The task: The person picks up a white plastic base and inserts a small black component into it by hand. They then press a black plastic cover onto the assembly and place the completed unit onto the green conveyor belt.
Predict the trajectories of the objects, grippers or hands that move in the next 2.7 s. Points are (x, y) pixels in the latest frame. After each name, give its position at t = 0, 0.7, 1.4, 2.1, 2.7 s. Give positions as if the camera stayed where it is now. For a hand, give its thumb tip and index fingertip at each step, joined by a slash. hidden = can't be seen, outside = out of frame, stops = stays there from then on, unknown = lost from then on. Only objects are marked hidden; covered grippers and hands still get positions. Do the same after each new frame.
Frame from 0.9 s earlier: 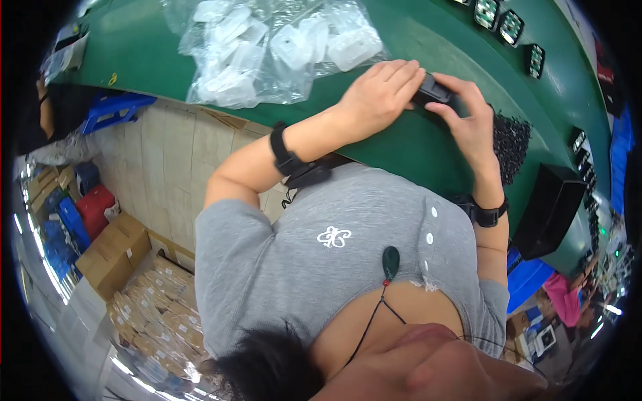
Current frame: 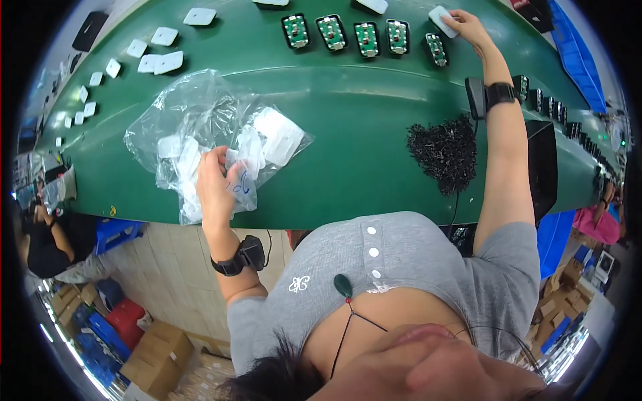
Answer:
white plastic base: hidden (235, 162) (357, 152) (363, 146) (368, 157)
left hand: (239, 162)/(225, 149) (246, 153)/(236, 140) (355, 149)/(356, 144) (363, 140)/(362, 134) (364, 143)/(363, 141)
right hand: (446, 17)/(447, 15) (402, 120)/(404, 111) (411, 119)/(411, 114) (367, 130)/(372, 124) (372, 139)/(372, 135)

